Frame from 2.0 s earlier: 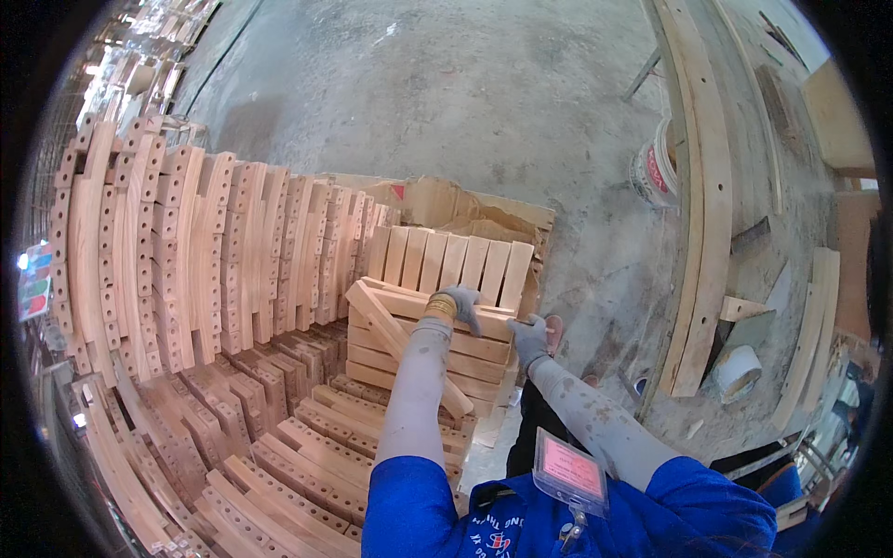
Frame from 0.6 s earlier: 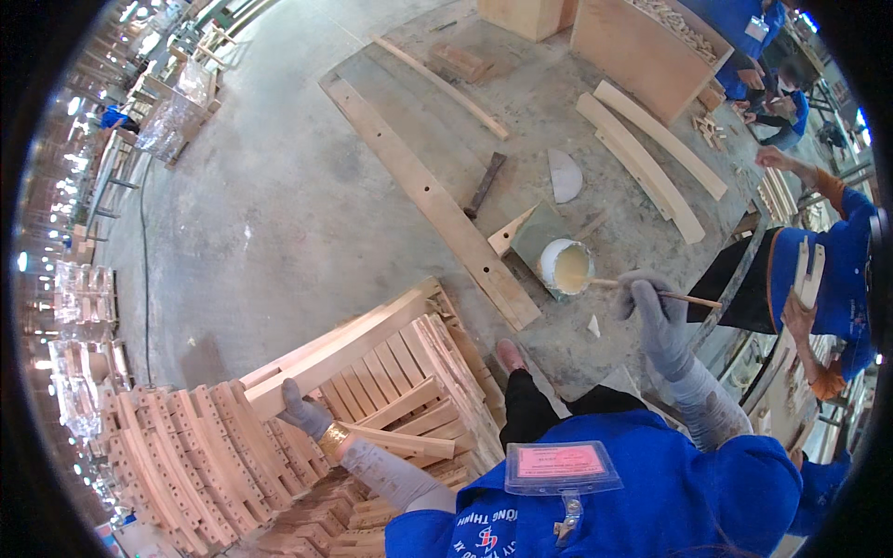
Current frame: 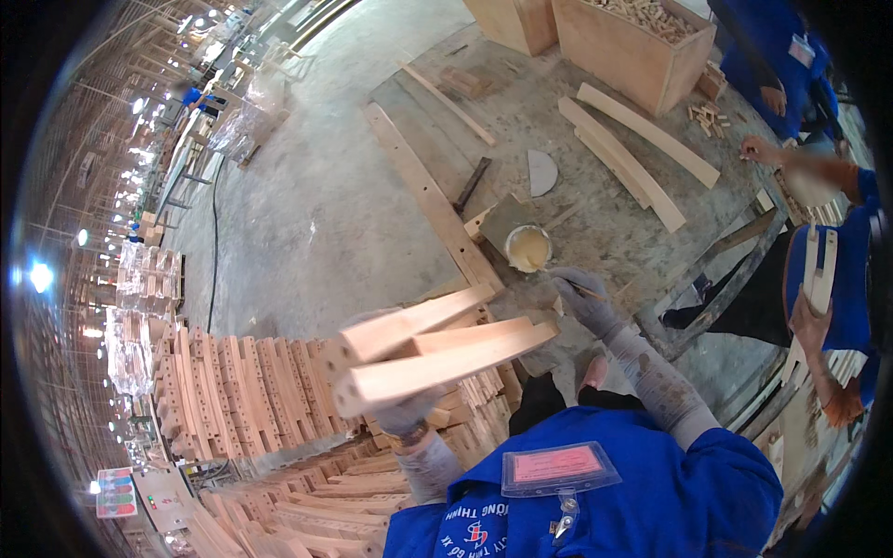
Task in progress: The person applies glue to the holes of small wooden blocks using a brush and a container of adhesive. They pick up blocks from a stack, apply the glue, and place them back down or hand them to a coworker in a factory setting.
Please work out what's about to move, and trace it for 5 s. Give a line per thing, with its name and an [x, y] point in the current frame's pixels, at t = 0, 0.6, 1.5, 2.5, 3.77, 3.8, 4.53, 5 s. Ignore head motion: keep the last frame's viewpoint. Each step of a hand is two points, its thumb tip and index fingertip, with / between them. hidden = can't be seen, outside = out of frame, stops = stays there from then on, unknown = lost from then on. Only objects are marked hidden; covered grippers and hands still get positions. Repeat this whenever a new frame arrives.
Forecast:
long wooden glue brush: [575, 286] [590, 274] [626, 244] [630, 187] [578, 203] [579, 203] [576, 249] [598, 203]
bundle of curved drilled wooden pieces: [433, 349] [473, 369] [552, 295] [559, 296] [482, 335] [480, 337] [482, 329] [489, 314]
left hand: [437, 374]/[361, 343] [530, 388]/[476, 356] [584, 330]/[501, 268] [588, 327]/[507, 265] [536, 349]/[464, 303] [528, 352]/[460, 308] [526, 345]/[432, 308] [543, 339]/[447, 293]
right hand: [560, 283]/[554, 273] [581, 266]/[571, 264] [558, 287]/[563, 274] [535, 258]/[557, 234] [565, 212]/[568, 210] [558, 221]/[562, 217] [567, 243]/[563, 250] [567, 190]/[560, 209]

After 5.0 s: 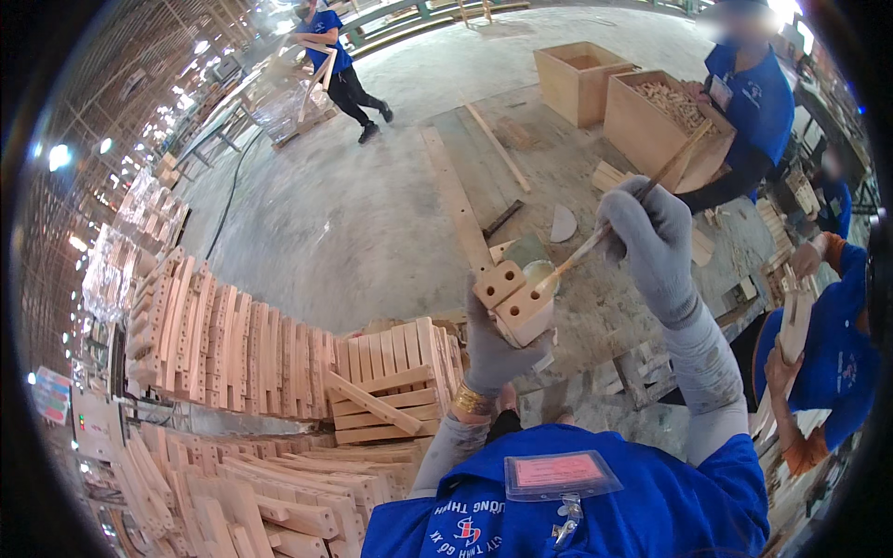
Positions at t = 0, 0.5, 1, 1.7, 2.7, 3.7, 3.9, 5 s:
long wooden glue brush: [624, 208] [567, 217] [557, 192] [601, 181] [629, 187] [573, 299] [577, 308] [590, 325]
bundle of curved drilled wooden pieces: [513, 303] [524, 299] [523, 301] [523, 300] [520, 302] [431, 321] stops
left hand: [551, 333]/[485, 277] [553, 329]/[479, 268] [555, 330]/[477, 267] [555, 330]/[480, 268] [550, 330]/[473, 273] [372, 312]/[394, 292] [374, 315]/[392, 302] [381, 316]/[400, 304]
right hand: [609, 195]/[600, 210] [519, 277]/[532, 258] [509, 261]/[552, 254] [558, 204]/[575, 215] [638, 167]/[619, 171] [560, 294]/[560, 287] [562, 306]/[561, 300] [576, 309]/[569, 308]

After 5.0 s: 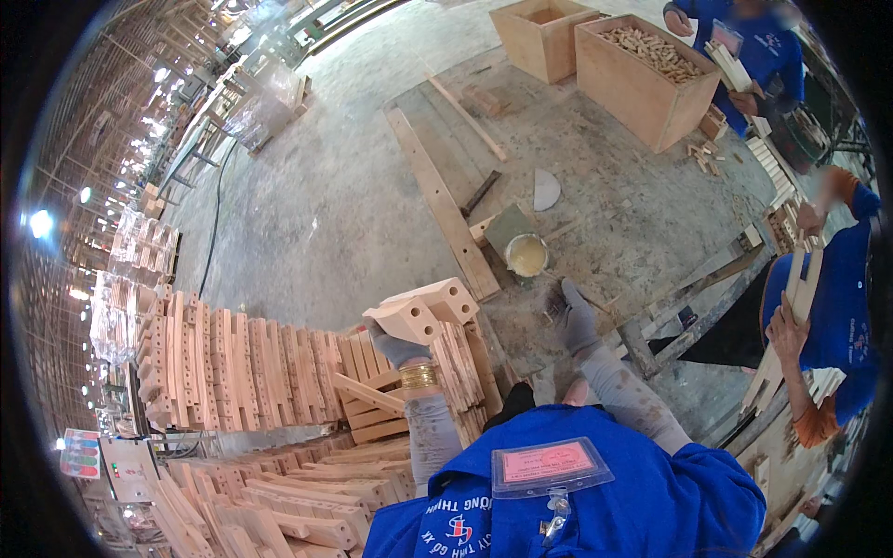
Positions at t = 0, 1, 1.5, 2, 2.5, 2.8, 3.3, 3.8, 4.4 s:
long wooden glue brush: [586, 297] [575, 244] [576, 237] [595, 222] [572, 273] [575, 277] [607, 231] [596, 233] [604, 234]
bundle of curved drilled wooden pieces: [421, 311] [451, 293] [448, 293] [450, 293] [451, 289] [448, 287] [445, 287] [441, 286] [436, 286]
left hand: [367, 317]/[385, 302] [386, 298]/[406, 276] [381, 300]/[403, 277] [383, 300]/[404, 276] [382, 297]/[407, 272] [381, 296]/[405, 272] [375, 297]/[400, 275] unknown
right hand: [569, 281]/[561, 282] [545, 251]/[536, 247] [534, 246]/[526, 247] [563, 225]/[547, 229] [535, 286]/[529, 279] [534, 288]/[529, 283] [593, 222]/[577, 227] [567, 233]/[557, 235] [590, 227]/[576, 231]

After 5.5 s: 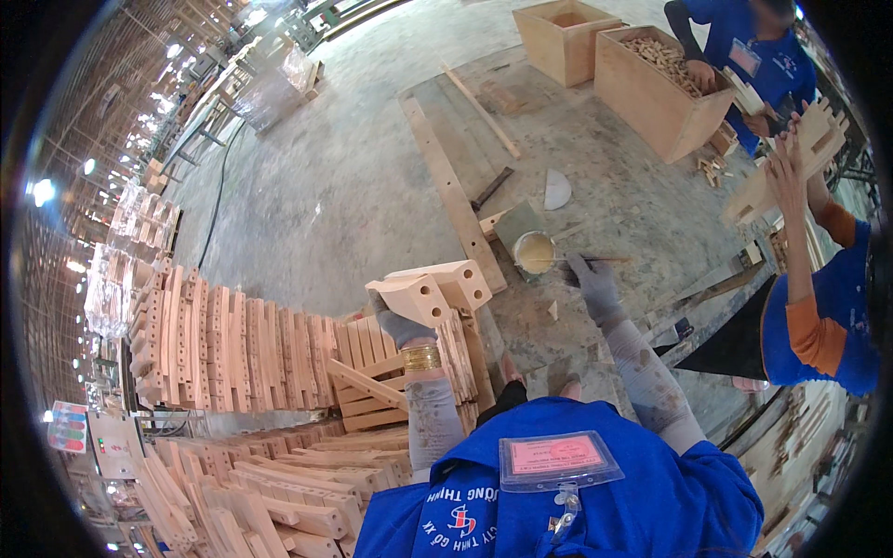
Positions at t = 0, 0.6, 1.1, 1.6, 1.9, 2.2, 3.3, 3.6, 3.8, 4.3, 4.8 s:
long wooden glue brush: [586, 258] [575, 283] [598, 275] [602, 289] [612, 264] [603, 267] [747, 316] [646, 320] [576, 320] [441, 316] [444, 341]
bundle of curved drilled wooden pieces: [430, 292] [425, 294] [434, 284] [433, 284] [432, 284] [433, 284] [616, 201] [622, 195] stops
left hand: [371, 291]/[389, 274] [366, 296]/[385, 281] [372, 288]/[394, 269] [366, 288]/[387, 268] [365, 289]/[387, 268] [365, 286]/[387, 265] [623, 176]/[591, 178] [431, 228]/[405, 230] [381, 330]/[359, 329] [420, 379]/[420, 360] [416, 385]/[415, 364]
right hand: [571, 258]/[564, 261] [568, 277]/[561, 275] [585, 273]/[573, 266] [571, 288]/[563, 280] [601, 260]/[586, 254] [577, 264]/[565, 257] [760, 322]/[749, 305] [612, 251]/[606, 239] [420, 314]/[411, 286] [436, 340]/[432, 323] [430, 339]/[429, 322]

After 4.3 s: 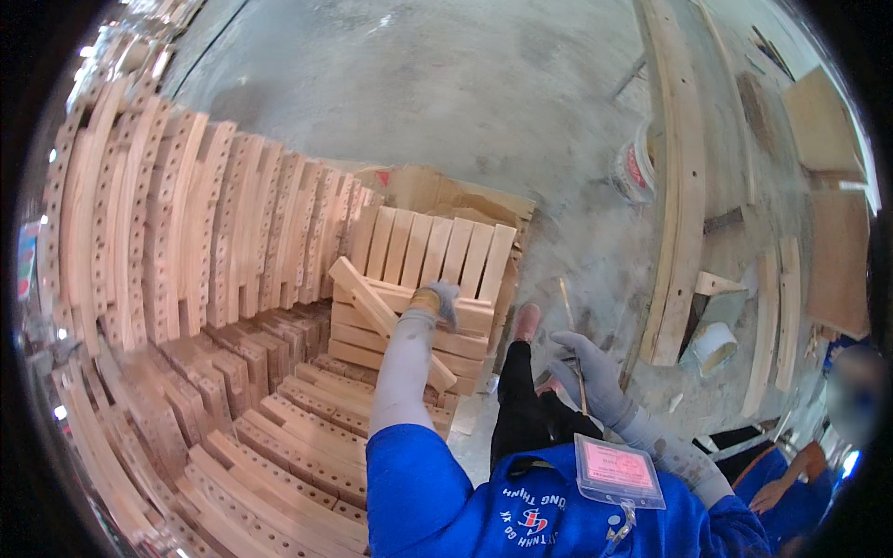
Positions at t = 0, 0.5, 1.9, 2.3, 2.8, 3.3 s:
long wooden glue brush: [573, 342] [562, 383] [729, 437] [726, 411] [701, 398] [769, 414]
bundle of curved drilled wooden pieces: [430, 307] [435, 310] [452, 252] [450, 291] [644, 492] [697, 498]
left hand: [452, 331]/[456, 298] [445, 341]/[447, 300] [451, 280]/[441, 239] [343, 283]/[310, 211] [594, 488]/[600, 462] [669, 474]/[689, 457]
right hand: [550, 372]/[555, 343] [544, 366]/[554, 340] [715, 398]/[720, 379] [721, 395]/[722, 388] [698, 396]/[697, 384] [775, 417]/[770, 412]

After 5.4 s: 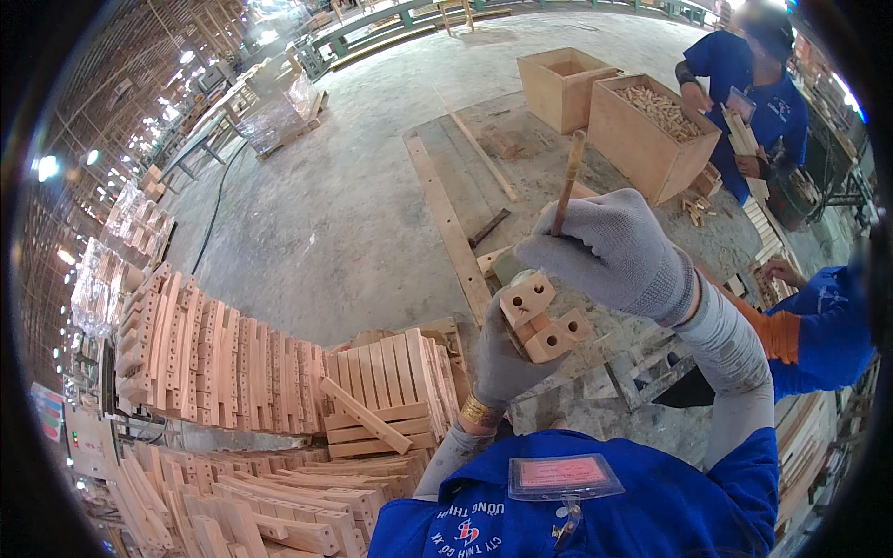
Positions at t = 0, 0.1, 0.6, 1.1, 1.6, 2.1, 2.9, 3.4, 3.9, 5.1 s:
long wooden glue brush: [565, 199] [572, 195] [573, 235] [557, 281] [575, 295] [618, 193] [545, 191] [617, 226] [601, 245] [570, 305]
bundle of curved drilled wooden pieces: [541, 318] [543, 318] [484, 334] [476, 342] [479, 340] [512, 321] [529, 316] [526, 315] stops
left hand: [567, 348]/[520, 293] [567, 348]/[522, 292] [526, 367]/[491, 325] [515, 371]/[479, 333] [518, 368]/[484, 331] [547, 349]/[501, 306] [556, 346]/[508, 292] stops
right hand: [531, 253]/[559, 252] [538, 249]/[563, 248] [552, 257]/[558, 260] [544, 289]/[547, 291] [563, 290]/[554, 296] [594, 192]/[586, 202] [510, 249]/[545, 241] [568, 269]/[575, 261] [562, 299]/[569, 289] [540, 346]/[546, 335]

